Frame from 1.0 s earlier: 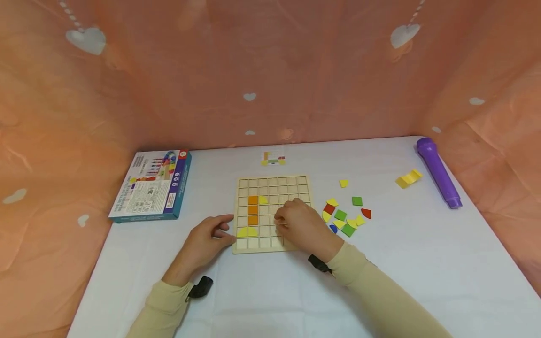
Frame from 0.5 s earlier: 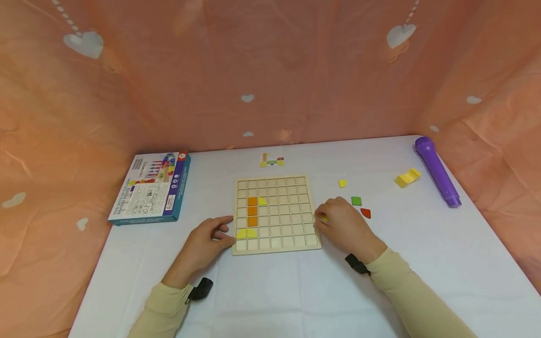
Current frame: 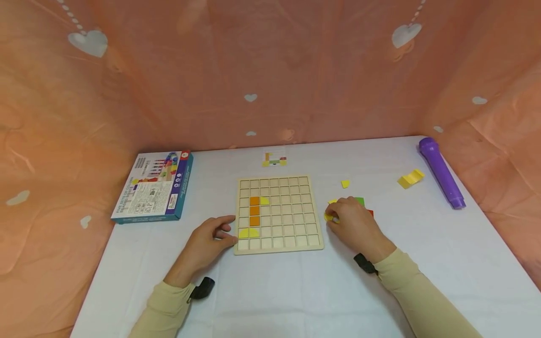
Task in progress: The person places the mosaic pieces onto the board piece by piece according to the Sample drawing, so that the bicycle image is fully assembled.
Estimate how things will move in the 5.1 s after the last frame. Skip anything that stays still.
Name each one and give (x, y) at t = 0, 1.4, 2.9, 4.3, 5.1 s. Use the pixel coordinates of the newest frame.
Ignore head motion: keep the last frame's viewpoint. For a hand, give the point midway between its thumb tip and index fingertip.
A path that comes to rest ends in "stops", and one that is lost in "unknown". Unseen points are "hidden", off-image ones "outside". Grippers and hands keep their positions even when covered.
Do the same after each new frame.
yellow quarter-circle tile: (328, 218) (320, 217) (243, 243) stops
right hand: (326, 221) (318, 219) (241, 244) (299, 232) (341, 208)

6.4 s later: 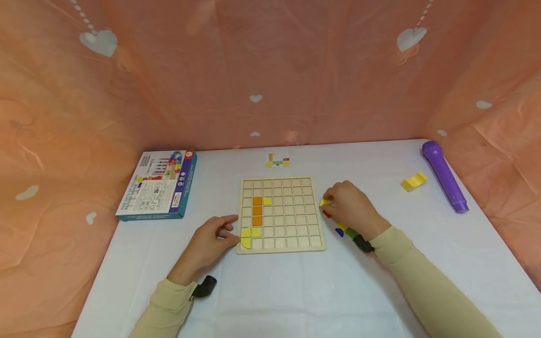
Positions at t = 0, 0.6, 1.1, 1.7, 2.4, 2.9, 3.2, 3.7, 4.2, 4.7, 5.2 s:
yellow quarter-circle tile: (324, 202) (265, 233) (257, 241) stops
green square tile: (361, 203) (361, 203) (361, 203) (361, 203) (361, 203) (361, 203) (361, 203) (361, 202) (359, 203) (319, 208) (277, 221)
right hand: (321, 206) (263, 236) (256, 243) (255, 244) (261, 240) (326, 214) (356, 203) (360, 204) (357, 204) (318, 209) (275, 223)

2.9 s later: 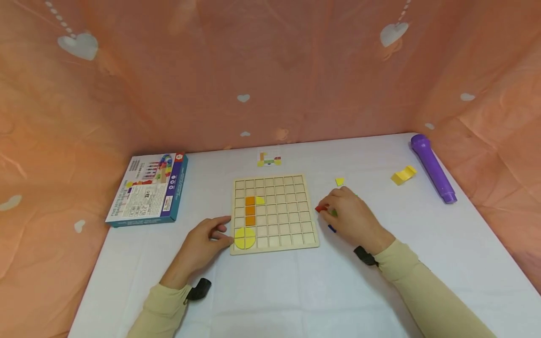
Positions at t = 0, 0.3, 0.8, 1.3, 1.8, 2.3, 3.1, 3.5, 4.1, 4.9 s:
green square tile: (353, 198) (353, 198) (352, 197) (350, 198) (311, 205) (270, 220) (261, 230) stops
right hand: (319, 211) (347, 198) (352, 199) (348, 199) (311, 206) (269, 222) (260, 231) (259, 233) (264, 228) (333, 214)

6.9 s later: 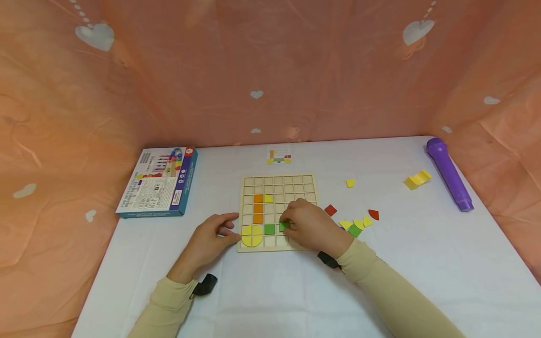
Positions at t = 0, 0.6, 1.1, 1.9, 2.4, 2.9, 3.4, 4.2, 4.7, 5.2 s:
green square tile: (355, 230) (355, 230) (355, 230) (355, 230) (354, 231) (355, 230) (355, 235) (351, 235) (310, 226) (292, 228)
right hand: (281, 227) (279, 229) (278, 230) (289, 226) (344, 232) (352, 232) (353, 239) (347, 236) (308, 229) (288, 230)

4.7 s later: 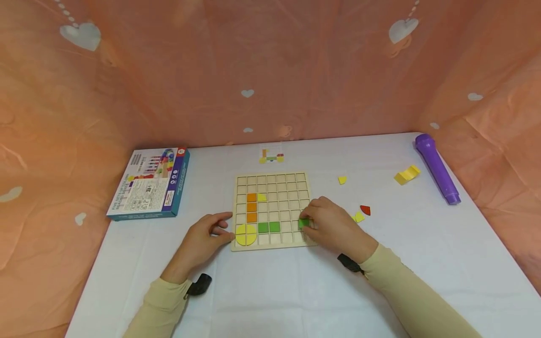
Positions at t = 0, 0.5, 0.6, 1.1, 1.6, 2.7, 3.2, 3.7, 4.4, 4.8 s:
green square tile: (303, 223) (286, 225) stops
red quarter-circle tile: (365, 209) (365, 209) (365, 209) (365, 209) (365, 209) hidden (366, 210) (363, 208) (333, 207) (300, 214)
right hand: (302, 226) (282, 228) (282, 227) (282, 227) (282, 227) (348, 211) (362, 209) (360, 210) (331, 210) (300, 215)

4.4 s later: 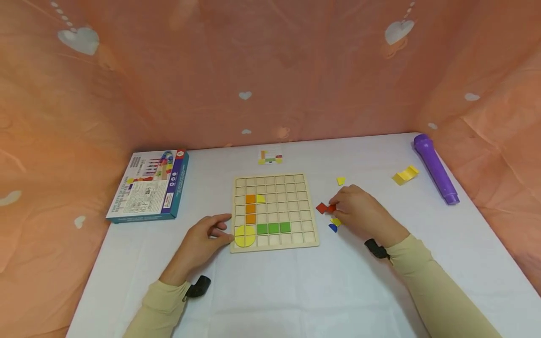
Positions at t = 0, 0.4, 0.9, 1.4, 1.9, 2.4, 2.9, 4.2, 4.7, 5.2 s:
red quarter-circle tile: (331, 208) (299, 215) stops
red square tile: (321, 207) hidden hidden hidden hidden (322, 207) (322, 207) (308, 213) stops
right hand: (330, 211) (298, 216) (292, 218) (293, 218) (294, 219) (317, 208) (320, 209) (305, 217) stops

